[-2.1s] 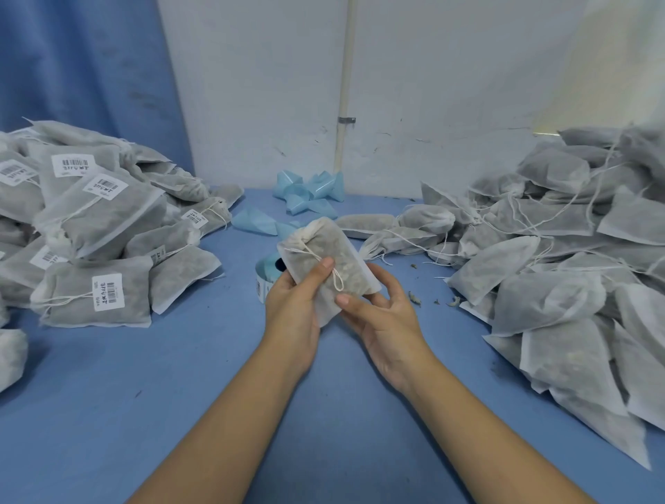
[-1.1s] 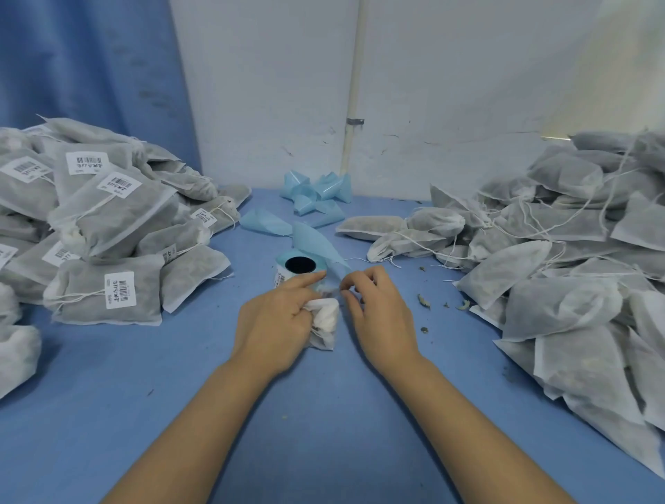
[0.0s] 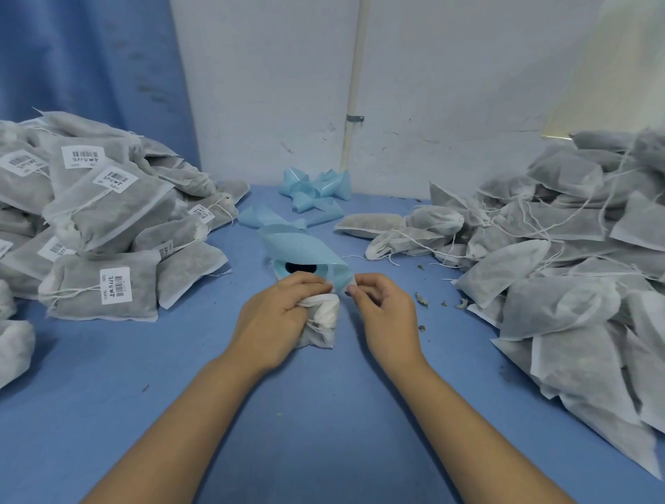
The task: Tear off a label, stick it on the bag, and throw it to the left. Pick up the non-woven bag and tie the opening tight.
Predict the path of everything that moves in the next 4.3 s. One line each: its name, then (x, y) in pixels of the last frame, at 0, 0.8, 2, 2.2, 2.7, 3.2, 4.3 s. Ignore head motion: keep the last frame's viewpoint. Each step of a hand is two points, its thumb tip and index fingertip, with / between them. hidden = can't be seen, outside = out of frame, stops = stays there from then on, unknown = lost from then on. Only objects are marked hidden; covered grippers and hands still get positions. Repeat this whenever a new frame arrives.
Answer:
white non-woven drawstring bag: (317, 320) (312, 289) (338, 264) (334, 264) (166, 132) (122, 306) (122, 306)
white non-woven drawstring bag: (403, 242) (403, 242) (403, 242) (403, 242) (403, 242) (403, 242) (376, 269)
white barcode label: hidden (354, 288) (338, 287) (336, 284) hidden hidden (151, 293)
left hand: (299, 310)/(335, 284) (321, 291)/(315, 266) (333, 287)/(339, 282) (330, 285)/(336, 280) (262, 206)/(243, 183) (318, 262)/(331, 249) (361, 283)/(362, 273)
right hand: (352, 286)/(350, 282) (360, 282)/(370, 261) (343, 274)/(338, 277) (349, 273)/(338, 276) (351, 277)/(344, 279) (379, 277)/(377, 254) (383, 286)/(372, 275)

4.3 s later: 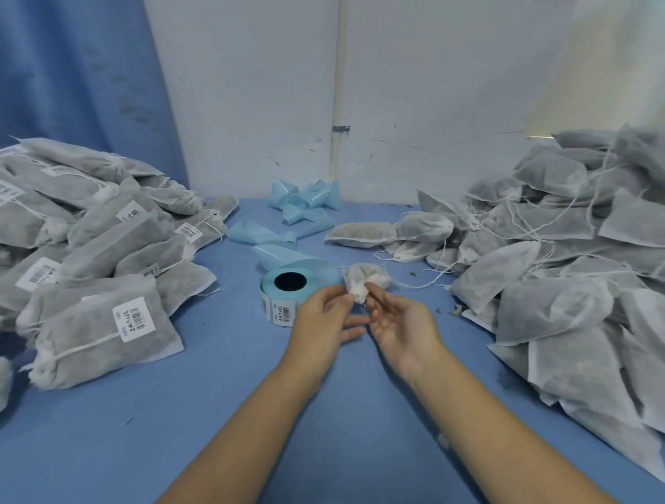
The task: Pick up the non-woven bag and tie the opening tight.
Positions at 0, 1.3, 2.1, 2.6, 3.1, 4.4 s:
white non-woven drawstring bag: (366, 281) (355, 286) (355, 286) (366, 283) (209, 176) (38, 192)
left hand: (351, 295)/(353, 285) (339, 288)/(347, 304) (333, 274)/(345, 284) (353, 282)/(347, 283) (231, 193)/(225, 191) (353, 293)/(364, 282)
right hand: (374, 296)/(363, 286) (347, 307)/(346, 302) (355, 308)/(364, 272) (375, 277)/(370, 279) (346, 295)/(342, 284) (394, 272)/(380, 264)

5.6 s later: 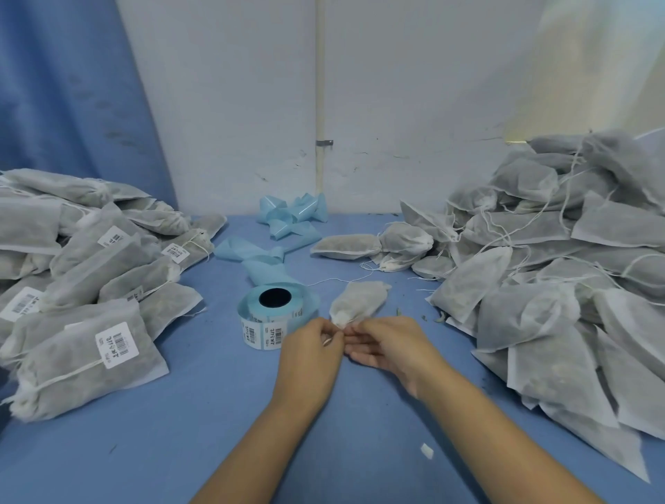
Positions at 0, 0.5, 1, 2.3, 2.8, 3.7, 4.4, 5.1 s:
white non-woven drawstring bag: (359, 302) (363, 300) (367, 287) (342, 299) stops
left hand: (335, 326)/(340, 331) (335, 323)/(342, 297) (349, 322)/(354, 320) (351, 325)/(358, 330) (330, 309)/(338, 316) (337, 314)/(345, 316) (338, 314)/(344, 321) (332, 342)/(352, 315)
right hand: (352, 329)/(342, 334) (339, 323)/(329, 322) (369, 300)/(363, 301) (362, 315)/(351, 302) (346, 312)/(345, 306) (340, 322)/(344, 326) (359, 309)/(357, 311) (361, 302)/(364, 309)

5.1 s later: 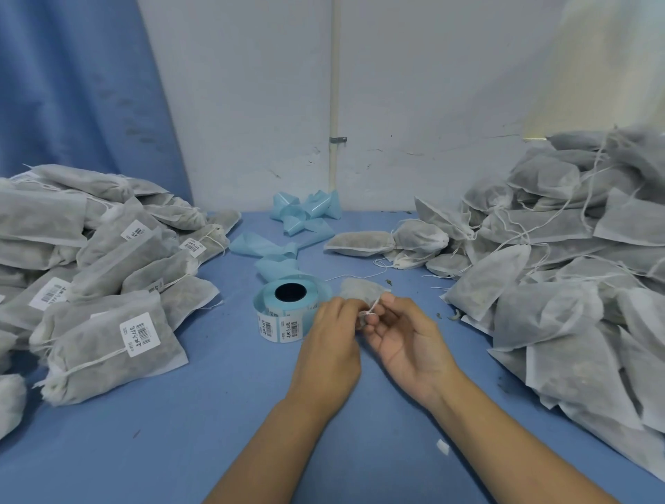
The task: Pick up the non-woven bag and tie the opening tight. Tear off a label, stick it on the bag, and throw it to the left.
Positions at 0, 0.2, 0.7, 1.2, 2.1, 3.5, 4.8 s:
white non-woven drawstring bag: (362, 295) (363, 302) (344, 290) (336, 296) (292, 323) (298, 351) (311, 353)
roll of barcode labels on blue backing: (289, 309) (289, 309) (289, 309) (289, 309) hidden (254, 300) (258, 303)
left hand: (347, 336)/(367, 311) (348, 322)/(356, 295) (314, 295)/(318, 265) (329, 304)/(298, 255) (291, 310)/(285, 296) (295, 321)/(310, 301) (306, 336)/(327, 307)
right hand: (378, 298)/(380, 304) (375, 296)/(379, 302) (369, 302)/(376, 297) (357, 304)/(361, 305) (321, 333)/(315, 286) (370, 301)/(366, 304) (369, 295)/(365, 293)

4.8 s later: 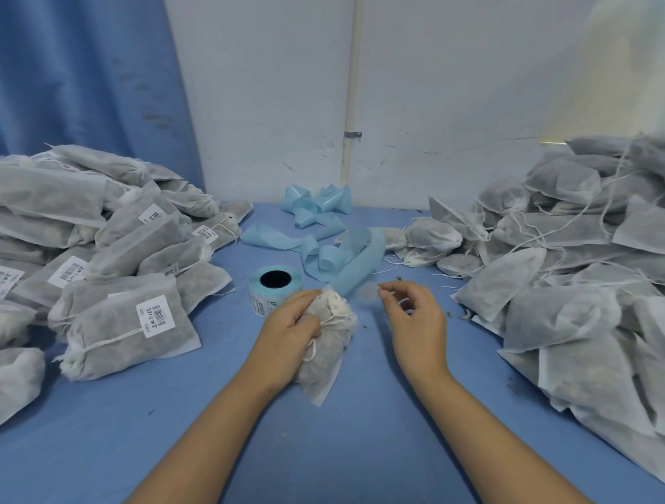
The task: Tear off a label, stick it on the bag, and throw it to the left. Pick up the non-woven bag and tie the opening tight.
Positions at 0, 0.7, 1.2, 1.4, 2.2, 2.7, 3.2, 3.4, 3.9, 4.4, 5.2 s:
white non-woven drawstring bag: (325, 343) (327, 308) (319, 307) (320, 307) (342, 289) (184, 187) (71, 317) stops
white non-woven drawstring bag: (500, 281) (500, 281) (500, 281) (500, 281) (500, 281) (500, 281) (500, 281) (504, 280) (483, 268) (345, 272) (418, 268)
white barcode label: (370, 294) (364, 308) (328, 332) (335, 326) (345, 303) (216, 179) hidden hidden hidden hidden hidden
left hand: (319, 326)/(341, 299) (326, 302)/(314, 272) (324, 296)/(315, 271) (323, 291)/(314, 272) (340, 300)/(351, 298) (279, 237)/(259, 224) (329, 289)/(344, 277) (356, 301)/(375, 295) (371, 320)/(392, 314) (338, 276)/(349, 286) (360, 299)/(364, 280)
right hand: (382, 290)/(378, 288) (369, 302)/(378, 275) (335, 315)/(332, 279) (321, 315)/(337, 275) (353, 288)/(350, 296) (366, 283)/(357, 294) (420, 299)/(456, 281) (437, 301)/(483, 286) (439, 301)/(468, 272) (390, 302)/(376, 272) (392, 286)/(384, 289)

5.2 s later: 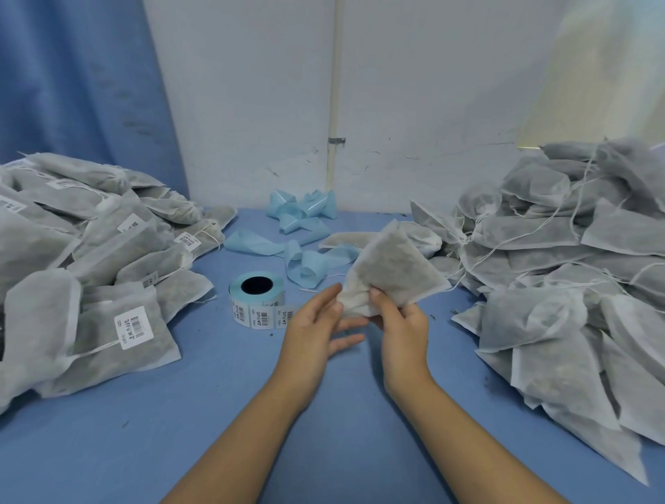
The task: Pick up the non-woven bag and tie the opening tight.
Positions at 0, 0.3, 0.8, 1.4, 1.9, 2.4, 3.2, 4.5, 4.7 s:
white non-woven drawstring bag: (393, 272) (392, 283) (372, 286) (370, 281) (388, 278) (375, 288) (372, 280) (351, 293) (342, 294)
left hand: (340, 303)/(344, 285) (353, 314)/(359, 315) (354, 313)/(359, 328) (348, 318)/(363, 297) (360, 319)/(368, 313) (345, 333)/(340, 335) (340, 306)/(346, 301) (339, 300)/(340, 306) (325, 296)/(327, 302)
right hand: (371, 290)/(363, 293) (383, 288)/(378, 289) (371, 304)/(368, 303) (353, 307)/(347, 308) (383, 294)/(378, 292) (364, 305)/(364, 316) (361, 330)/(354, 289) (358, 301)/(359, 292) (342, 307)/(340, 304)

